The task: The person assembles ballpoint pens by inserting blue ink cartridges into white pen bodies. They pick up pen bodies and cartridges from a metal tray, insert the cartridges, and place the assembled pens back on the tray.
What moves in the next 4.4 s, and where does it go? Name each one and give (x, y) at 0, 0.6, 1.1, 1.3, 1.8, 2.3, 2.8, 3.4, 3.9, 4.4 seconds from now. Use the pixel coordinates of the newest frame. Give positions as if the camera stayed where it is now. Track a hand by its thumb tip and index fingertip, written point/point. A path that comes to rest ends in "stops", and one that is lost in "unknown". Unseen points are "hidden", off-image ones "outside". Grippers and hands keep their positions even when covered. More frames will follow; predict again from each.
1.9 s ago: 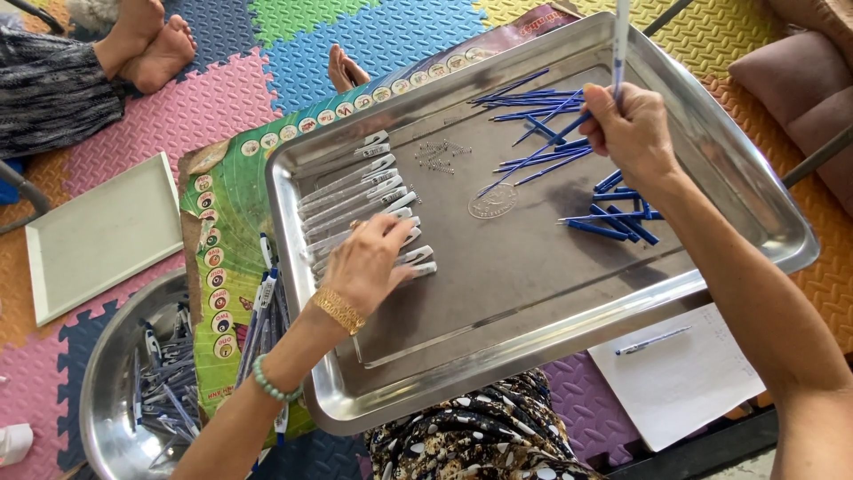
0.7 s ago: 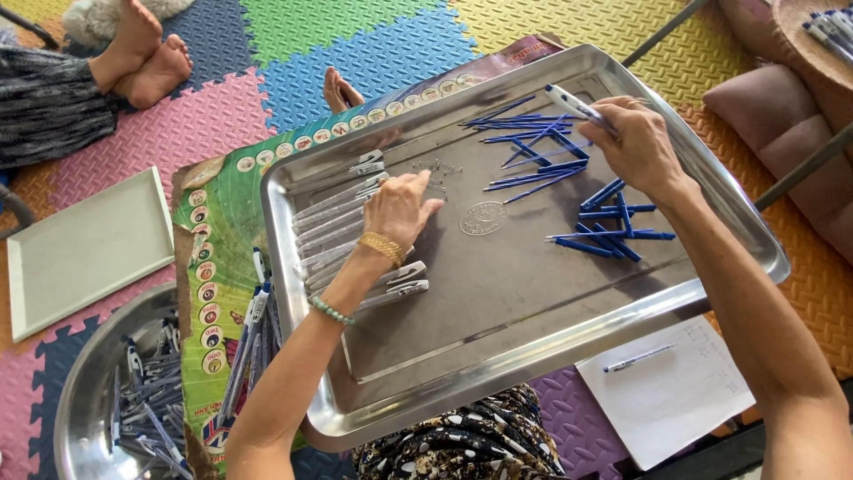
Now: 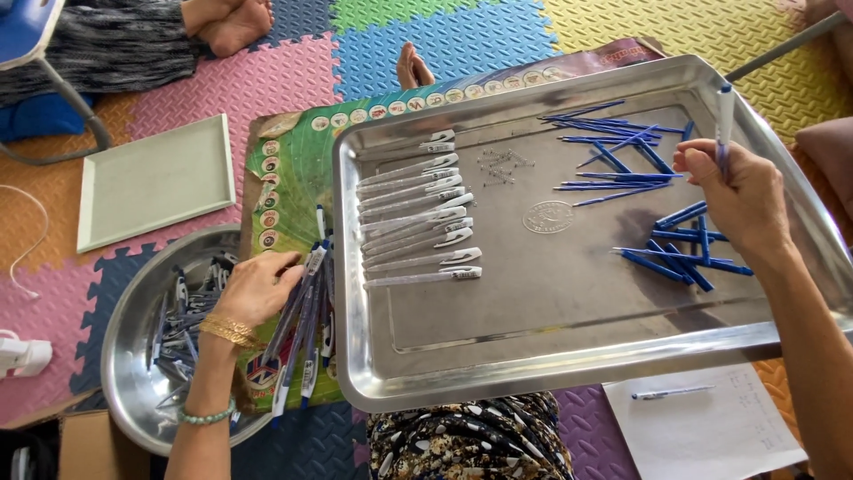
white and blue ballpoint pen: (724, 133) (701, 185) (578, 197) (545, 189) (534, 199) (517, 276) (524, 156) (664, 106) (543, 149) (603, 130)
white ballpoint pen body: hidden (284, 271) (401, 253) (423, 257) (438, 255) (440, 249) (456, 266) (464, 290) (478, 188) (418, 202)
left hand: (303, 271)/(302, 259) (285, 275)/(284, 264) (400, 251)/(410, 217) (425, 251)/(440, 221) (444, 252)/(453, 220) (445, 246)/(446, 212) (465, 265)/(479, 231) (474, 280)/(490, 221) (482, 193)/(498, 194) (419, 216)/(429, 202)
right hand: (691, 152)/(681, 150) (711, 145)/(677, 171) (487, 231)/(485, 213) (467, 226)/(467, 211) (462, 229)/(461, 216) (454, 246)/(456, 245) (484, 197)/(479, 199) (642, 129)/(650, 141) (530, 177)/(516, 188) (584, 170)/(581, 163)

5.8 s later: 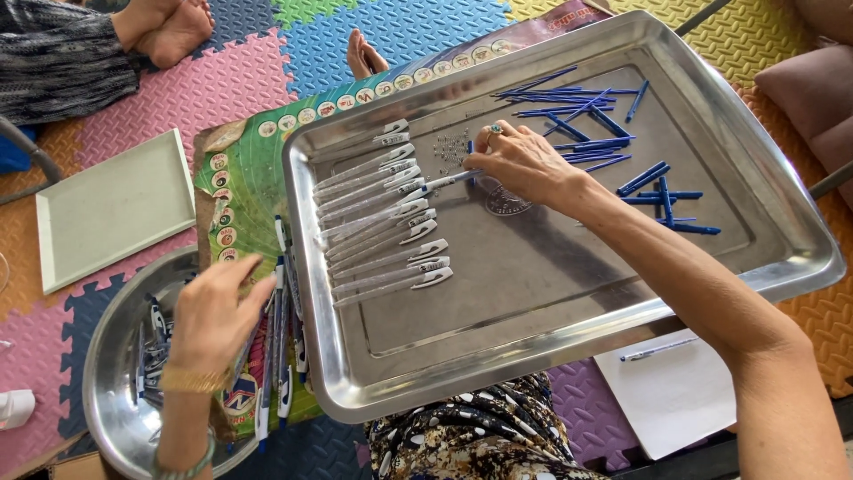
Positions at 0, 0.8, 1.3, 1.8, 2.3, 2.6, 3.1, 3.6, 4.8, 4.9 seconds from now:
white and blue ballpoint pen: (453, 179) (651, 129) (498, 191) (478, 193) (450, 308) (480, 195) (484, 208) (514, 157) (462, 310) (476, 295)
white ballpoint pen body: hidden (239, 305) (363, 260) (389, 254) (394, 254) (399, 256) (401, 255) (409, 258) (413, 249) (413, 248)
left hand: (276, 277)/(263, 259) (247, 314)/(239, 292) (365, 267)/(370, 227) (396, 256)/(397, 225) (399, 249)/(399, 224) (406, 249)/(408, 226) (406, 247)/(411, 225) (412, 257)/(425, 229) (416, 242)/(417, 222) (418, 242)/(420, 222)
right hand: (486, 166)/(469, 169) (659, 139)/(678, 132) (419, 233)/(416, 221) (404, 235)/(405, 223) (403, 262)/(402, 260) (409, 228)/(412, 218) (425, 220)/(432, 219) (448, 193)/(444, 198) (419, 257)/(417, 255) (420, 251)/(417, 255)

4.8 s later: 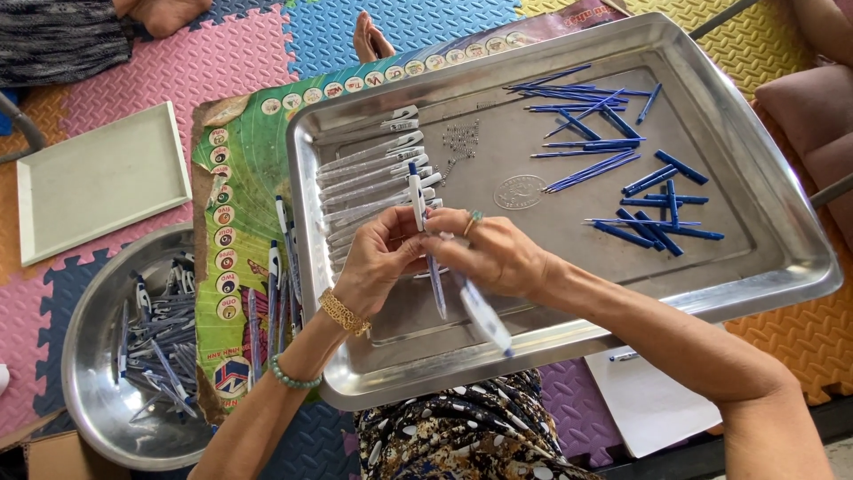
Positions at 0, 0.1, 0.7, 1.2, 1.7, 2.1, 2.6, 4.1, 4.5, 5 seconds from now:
white and blue ballpoint pen: (476, 304) (493, 290) (598, 53) (537, 113) (650, 62) (679, 71) (584, 91) (667, 124) (488, 218) (507, 171)
white ballpoint pen body: (426, 240) (427, 239) (449, 289) (445, 259) (397, 178) (407, 184) (413, 282) (411, 289) hidden hidden
white ballpoint pen body: hidden hidden hidden hidden hidden hidden hidden (217, 355) (420, 271) (464, 267)
blue pen plunger: hidden hidden (546, 126) (663, 133) stops
thin blue ink cartridge: hidden hidden (487, 185) (505, 171) (587, 147) (618, 143) (532, 186) (577, 120) stops
left hand: (431, 233)/(432, 213) (433, 233)/(435, 213) (461, 282)/(473, 224) (465, 251)/(482, 203) (425, 174)/(425, 176) (428, 184)/(429, 189) (489, 244)/(480, 205) (221, 337)/(214, 309) (415, 308)/(405, 298) (458, 279)/(452, 237)
right hand: (434, 248)/(433, 246) (438, 243)/(433, 246) (575, 86)/(566, 110) (533, 145)/(527, 163) (631, 99)/(623, 113) (656, 101)/(647, 120) (571, 129)/(563, 156) (629, 157)/(609, 181) (483, 228)/(443, 238) (477, 222)/(472, 220)

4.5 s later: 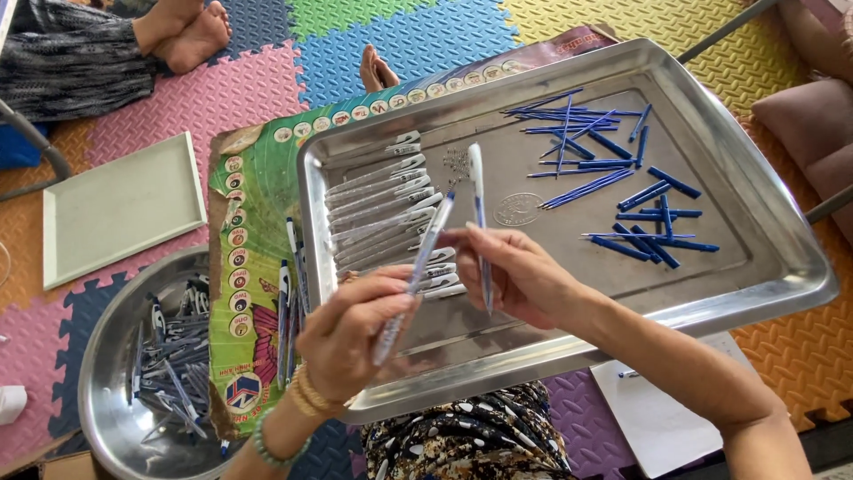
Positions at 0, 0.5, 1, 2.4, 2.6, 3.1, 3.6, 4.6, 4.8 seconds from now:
white and blue ballpoint pen: (480, 227) (497, 184) (559, 196) (547, 218) (532, 291) (530, 172) (683, 108) (614, 80) (626, 94)
white ballpoint pen body: (414, 277) (458, 275) (449, 268) (451, 274) (452, 273) (456, 285) (440, 267) (430, 271) (412, 306)
left hand: (410, 313)/(400, 302) (453, 286)/(446, 246) (455, 270)/(461, 231) (456, 271)/(458, 234) (457, 264)/(459, 232) (466, 279)/(479, 246) (459, 266)/(471, 239) (441, 273)/(455, 257) (425, 317)/(436, 289)
right hand: (475, 236)/(438, 247) (470, 231)/(466, 231) (485, 234)/(491, 219) (471, 250)/(474, 245) (463, 268)/(465, 268) (482, 205)/(473, 214) (661, 133)/(662, 154) (590, 110)/(579, 128) (615, 113)/(616, 130)

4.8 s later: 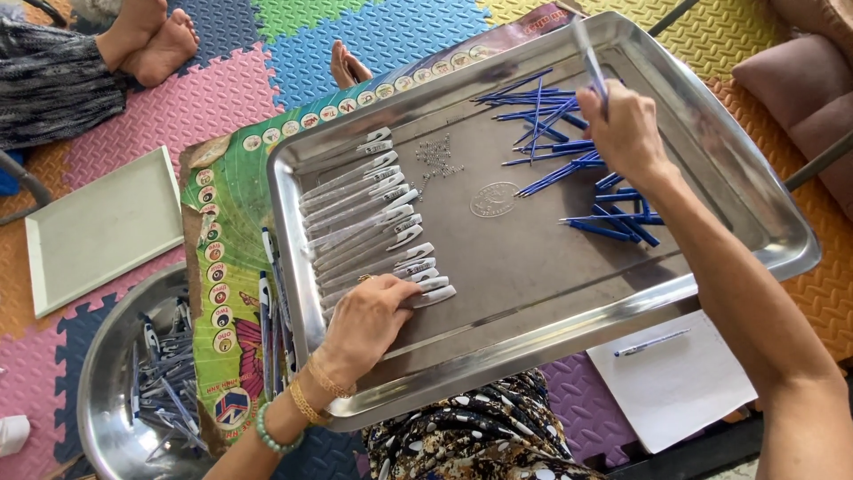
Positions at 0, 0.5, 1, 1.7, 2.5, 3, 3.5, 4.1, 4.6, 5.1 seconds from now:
white and blue ballpoint pen: (593, 69) (605, 60) (608, 68) (534, 208) (532, 239) (514, 351) (574, 98) (587, 141) (565, 135) (555, 140)
white ballpoint pen body: hidden (270, 329) (250, 327) (421, 282) (430, 277) (432, 279) (460, 311) (447, 213) (460, 185) (438, 199)
left hand: (410, 316)/(418, 287) (273, 321)/(248, 297) (255, 322)/(245, 308) (423, 284)/(430, 242) (437, 283)/(436, 239) (439, 277)/(438, 235) (471, 311)/(483, 265) (465, 215)/(482, 210) (479, 194)/(488, 193) (441, 210)/(453, 207)
right hand: (584, 91)/(587, 108) (581, 92)/(580, 93) (597, 113)/(573, 157) (451, 252)/(456, 238) (439, 263)/(447, 253) (438, 288)/(435, 286) (540, 160)/(522, 195) (539, 173)/(514, 190) (525, 171)/(496, 182) (521, 183)/(500, 202)

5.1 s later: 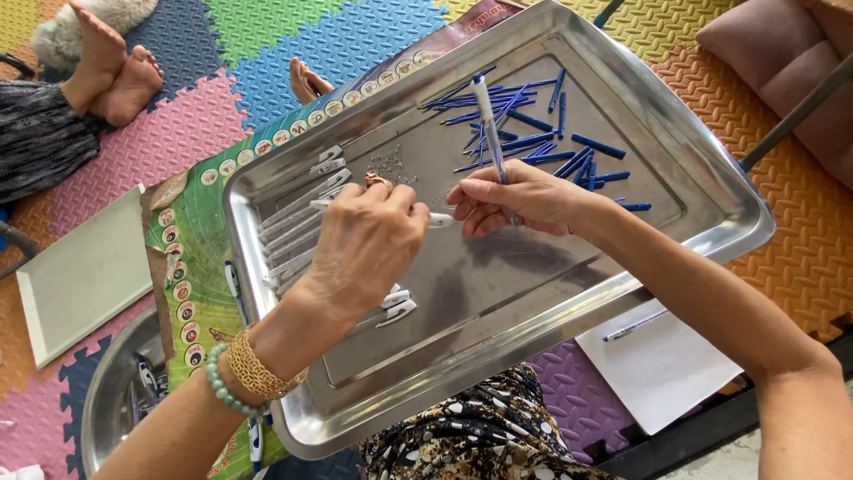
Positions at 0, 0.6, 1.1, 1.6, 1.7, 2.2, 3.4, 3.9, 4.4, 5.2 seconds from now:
white and blue ballpoint pen: (493, 140) (471, 173) (421, 216) (382, 232) (399, 218) (415, 203) (538, 93) (539, 98) (527, 123) (597, 51)
white ballpoint pen body: (384, 213) (385, 259) (350, 271) (107, 353) (128, 370) (138, 363) (314, 199) (346, 300) (367, 362) (367, 362)
left hand: (389, 224)/(400, 219) (398, 264)/(406, 266) (325, 306)/(324, 237) (118, 348)/(134, 332) (122, 366)/(136, 356) (129, 362)/(141, 353) (324, 204)/(333, 189) (347, 309)/(341, 305) (358, 307)/(343, 275) (245, 260)/(224, 235)
right hand: (464, 187)/(449, 207) (461, 206)/(453, 215) (410, 251)/(410, 266) (361, 272)/(341, 261) (375, 259)/(359, 258) (390, 248)/(377, 250) (524, 126)/(524, 126) (530, 124)/(533, 132) (515, 143)/(509, 143) (563, 70)/(564, 92)

